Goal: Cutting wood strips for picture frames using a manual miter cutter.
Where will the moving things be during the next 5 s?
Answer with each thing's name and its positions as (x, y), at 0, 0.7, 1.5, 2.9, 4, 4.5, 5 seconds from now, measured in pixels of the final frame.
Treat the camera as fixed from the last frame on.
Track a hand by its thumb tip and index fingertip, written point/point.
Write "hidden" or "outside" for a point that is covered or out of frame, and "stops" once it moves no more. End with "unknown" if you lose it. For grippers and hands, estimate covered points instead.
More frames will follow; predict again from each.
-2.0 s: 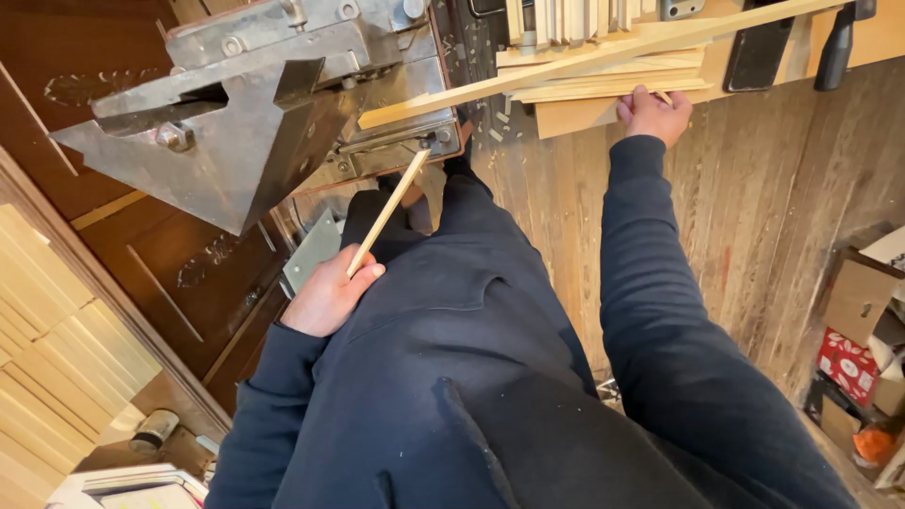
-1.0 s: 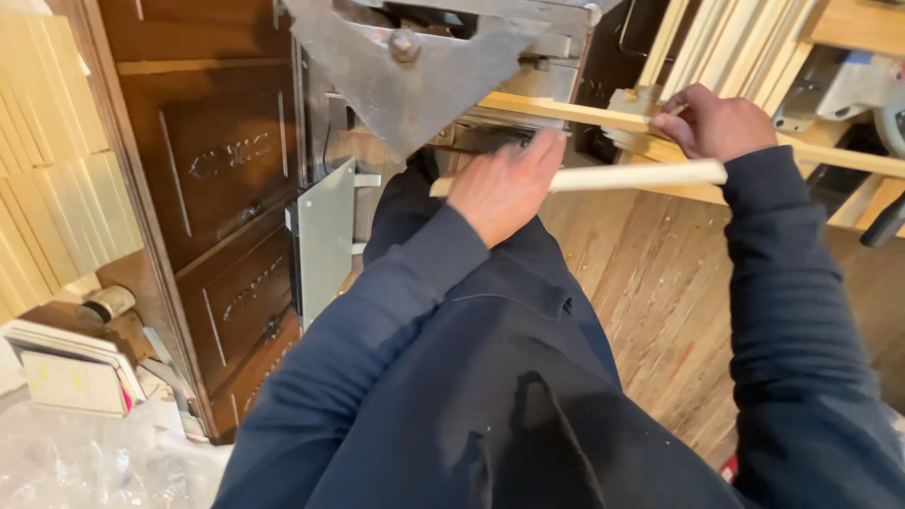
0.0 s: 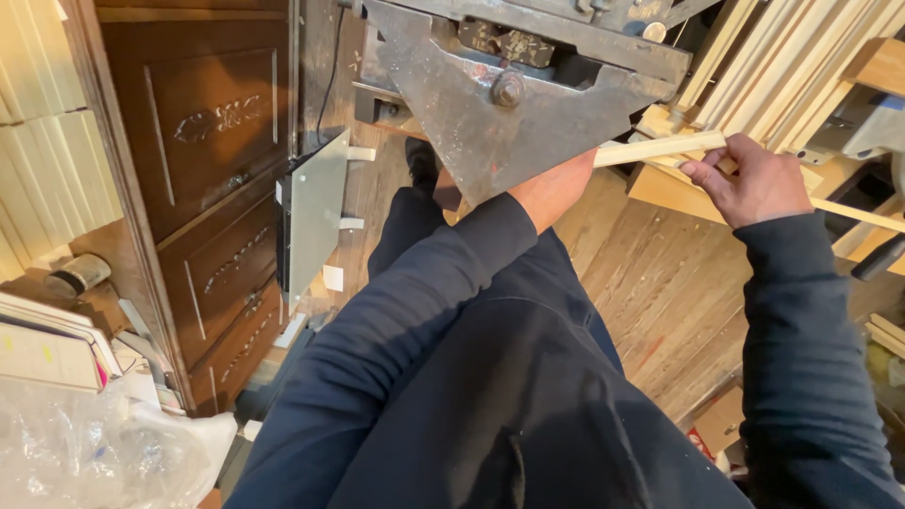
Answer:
long wood strip: (817, 204) (815, 199) (815, 199) (826, 195) (882, 200) (899, 194) outside
short mitered wood strip: (601, 156) (608, 150) (599, 155) (610, 154) (633, 150) (646, 146) (649, 144)
left hand: (582, 151)/(585, 138) (567, 161)/(569, 140) (570, 156)/(570, 141) (575, 157)/(573, 136) (582, 133)/(600, 120) (612, 152)/(613, 145) (617, 149)/(613, 141)
right hand: (683, 170)/(719, 169) (681, 165)/(722, 166) (681, 161)/(718, 165) (665, 151)/(664, 159) (668, 142)/(657, 143) (674, 143)/(671, 144) (675, 140)/(668, 143)

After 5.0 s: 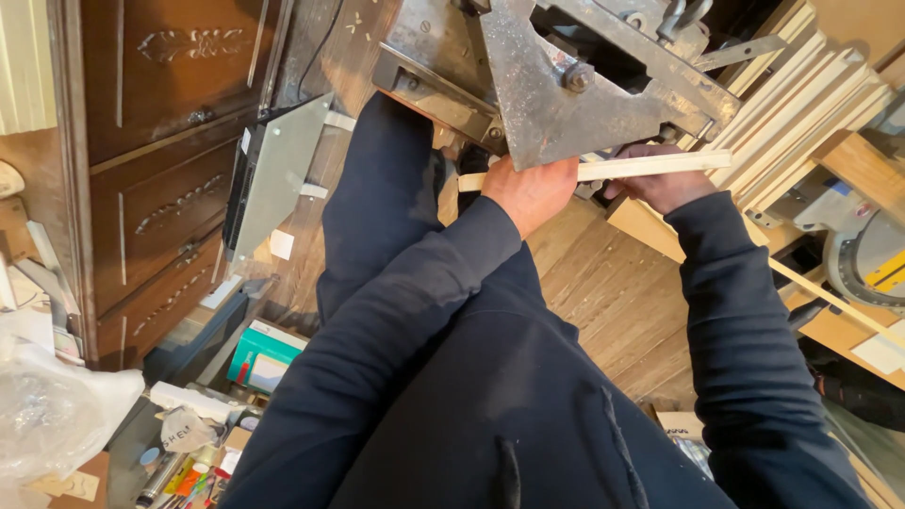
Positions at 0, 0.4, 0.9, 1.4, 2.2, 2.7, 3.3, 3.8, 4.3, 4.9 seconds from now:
long wood strip: (778, 267) (780, 271) (780, 272) (778, 275) (879, 466) (813, 486) (622, 379) (566, 164) (573, 149) (563, 137)
short mitered wood strip: (594, 170) (592, 167) (595, 168) (592, 169) (591, 177) (601, 239) (404, 186) outside outside outside
left hand: (566, 166)/(565, 158) (564, 164)/(561, 161) (567, 159)/(560, 153) (565, 159)/(560, 145) (559, 170)/(562, 161) (577, 212)/(574, 204) (363, 172)/(365, 170) outside outside outside/(239, 9)
right hand: (617, 174)/(611, 175) (615, 172)/(608, 173) (618, 175)/(613, 174) (616, 180)/(611, 177) (752, 298)/(729, 321) (717, 317)/(691, 337) (447, 238)/(468, 238) (518, 129)/(534, 135) (506, 116)/(515, 120) (507, 114)/(522, 99)

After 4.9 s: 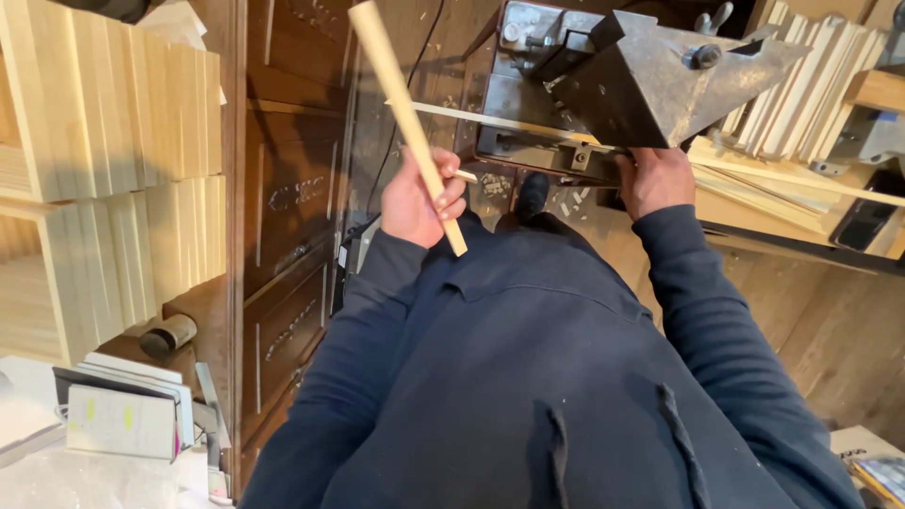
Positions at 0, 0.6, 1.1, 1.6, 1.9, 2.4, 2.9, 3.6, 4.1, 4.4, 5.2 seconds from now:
long wood strip: (679, 156) (682, 154) (681, 152) (690, 155) (700, 153) (699, 152) (691, 144) (635, 145) (610, 141) (617, 148) (599, 148)
short mitered wood strip: (407, 124) (439, 134) (415, 134) (450, 116) (487, 112) (480, 114) (481, 116) (475, 123) (476, 122) (494, 125) (481, 127)
small wood offcut: hidden hidden hidden hidden hidden hidden hidden (547, 209) (516, 173) (540, 172) (538, 169)
small thin wood stick: (464, 175) (455, 170) (430, 163) (426, 73) (471, 67) (476, 74) (475, 75) (470, 82) (470, 81) (451, 73) (408, 95)
left hand: (405, 146)/(441, 161) (434, 156)/(457, 149) (413, 154)/(430, 161) (438, 122)/(444, 112) (479, 115)/(479, 113) (478, 123)/(489, 113) (478, 119)/(481, 116) (479, 124)/(477, 128) (479, 125)/(480, 124) (480, 133)/(473, 113) (402, 121)/(395, 111)
right hand: (621, 159)/(628, 143) (625, 156)/(627, 138) (625, 154)/(631, 137) (627, 157)/(637, 134) (624, 156)/(636, 142) (619, 159)/(621, 131) (620, 151)/(628, 131) (560, 214)/(555, 197) (511, 144)/(518, 136) (541, 145)/(534, 131) (531, 138)/(542, 145)

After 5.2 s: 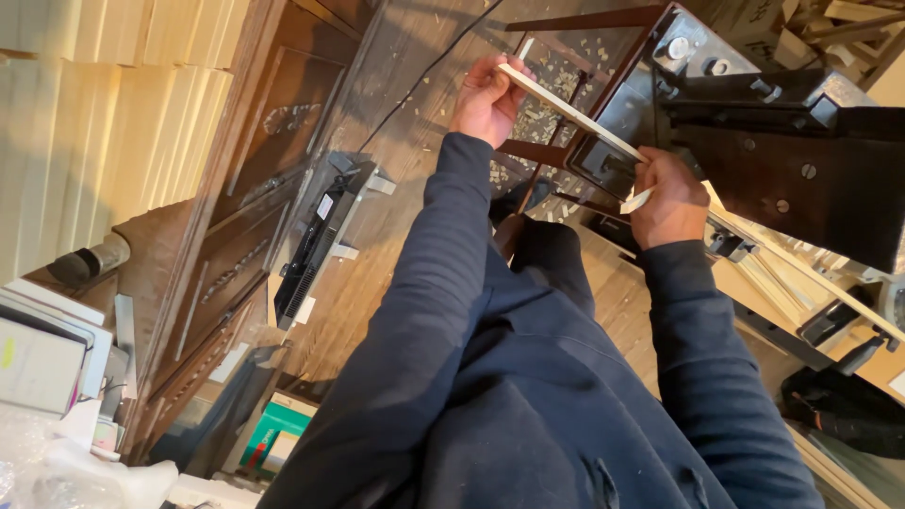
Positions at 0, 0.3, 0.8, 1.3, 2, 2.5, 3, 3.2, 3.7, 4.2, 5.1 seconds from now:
long wood strip: (714, 211) (716, 213) (718, 208) (715, 205) (729, 214) (752, 233) (747, 228) (750, 229) (748, 218) (743, 218) (800, 258)
short mitered wood strip: (594, 127) (593, 127) (588, 118) (589, 116) (595, 115) (609, 122) (613, 120) (615, 124) (622, 123) (624, 124) (589, 124)
small wood offcut: (635, 201) (637, 202) (637, 203) (632, 211) (635, 214) (631, 215) (633, 214) (635, 215) (637, 211) (638, 225) (677, 301)
small thin wood stick: (523, 49) (526, 50) (515, 38) (512, 35) (515, 29) (552, 113) (592, 203) (697, 147) (675, 144) hidden hidden
left hand: (502, 76)/(500, 60) (505, 75)/(503, 61) (493, 62)/(492, 51) (487, 60)/(487, 45) (487, 54)/(488, 41) (442, 110)/(449, 89) (581, 194)/(587, 191) (683, 139)/(691, 132) (664, 128)/(669, 129) (658, 136)/(653, 133) (639, 153)/(634, 147)
right hand: (643, 166)/(653, 180) (644, 166)/(655, 180) (642, 170)/(657, 183) (639, 182)/(654, 185) (640, 191)/(658, 196) (643, 193)/(655, 193) (648, 193)/(662, 185) (649, 195)/(662, 190) (652, 194)/(668, 186) (657, 203)/(673, 202) (679, 272)/(672, 288)

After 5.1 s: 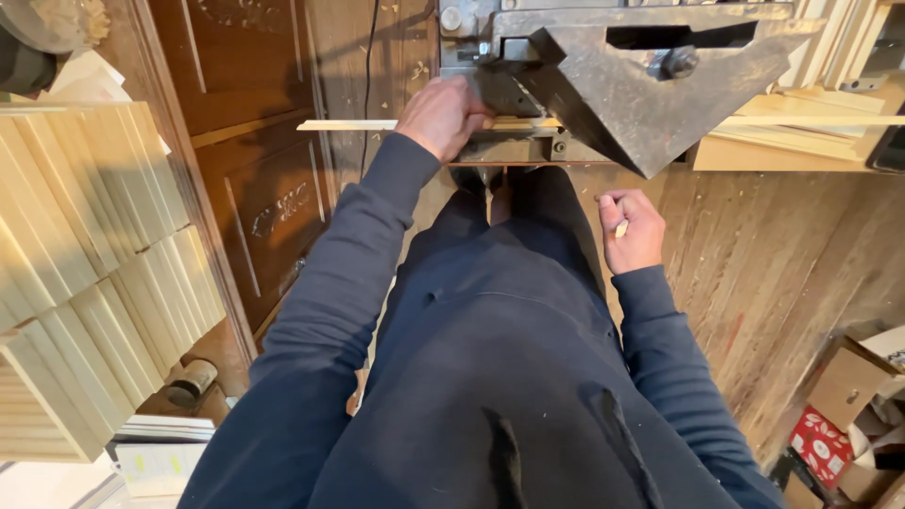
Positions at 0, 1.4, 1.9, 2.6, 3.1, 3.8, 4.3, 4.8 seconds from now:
long wood strip: (714, 122) (723, 127) (592, 143) (541, 149) (551, 149) (575, 143) (667, 139) (716, 127)
small wood offcut: (621, 229) (536, 237) (499, 179) (499, 171) (500, 170) (503, 170) (493, 177) (487, 186)
left hand: (486, 119)/(482, 114) (483, 124)/(488, 116) (493, 117)/(487, 104) (309, 147)/(296, 120) (324, 132)/(319, 120) (328, 124)/(323, 115) (402, 126)/(420, 113) (488, 125)/(485, 122)
right hand: (605, 200)/(612, 217) (511, 205)/(519, 192) (485, 163)/(492, 118) (485, 159)/(484, 122) (487, 161)/(483, 122) (490, 160)/(490, 120) (482, 160)/(501, 101) (480, 170)/(499, 105)

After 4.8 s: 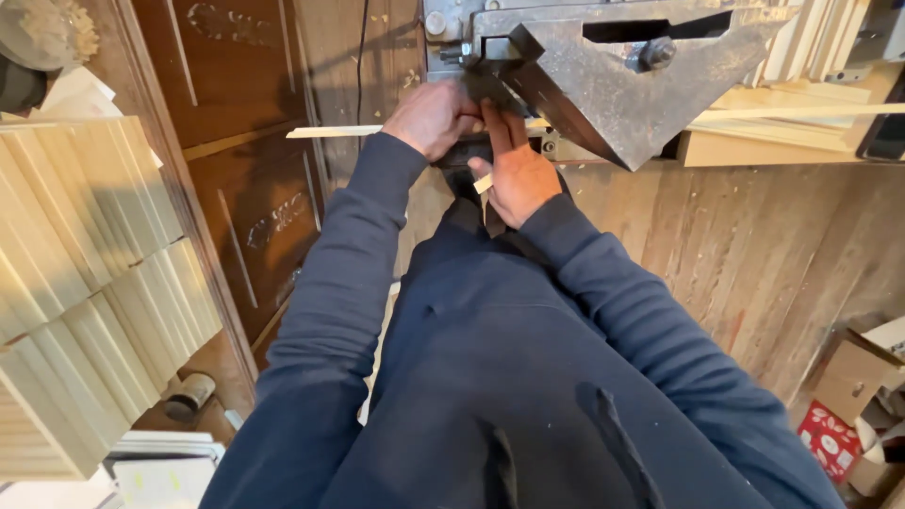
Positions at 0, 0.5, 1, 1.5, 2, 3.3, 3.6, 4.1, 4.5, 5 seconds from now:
small wood offcut: (482, 184) (694, 181) (700, 139) (696, 134) (694, 132) hidden hidden hidden hidden hidden
right hand: (474, 168)/(490, 104) (690, 150)/(700, 142) (690, 119)/(672, 108) (680, 110)/(663, 105) (686, 109)/(659, 111) (634, 126)/(631, 104) (613, 132)/(620, 113) (606, 134)/(606, 123) (592, 141)/(595, 116) (593, 140)/(597, 118)

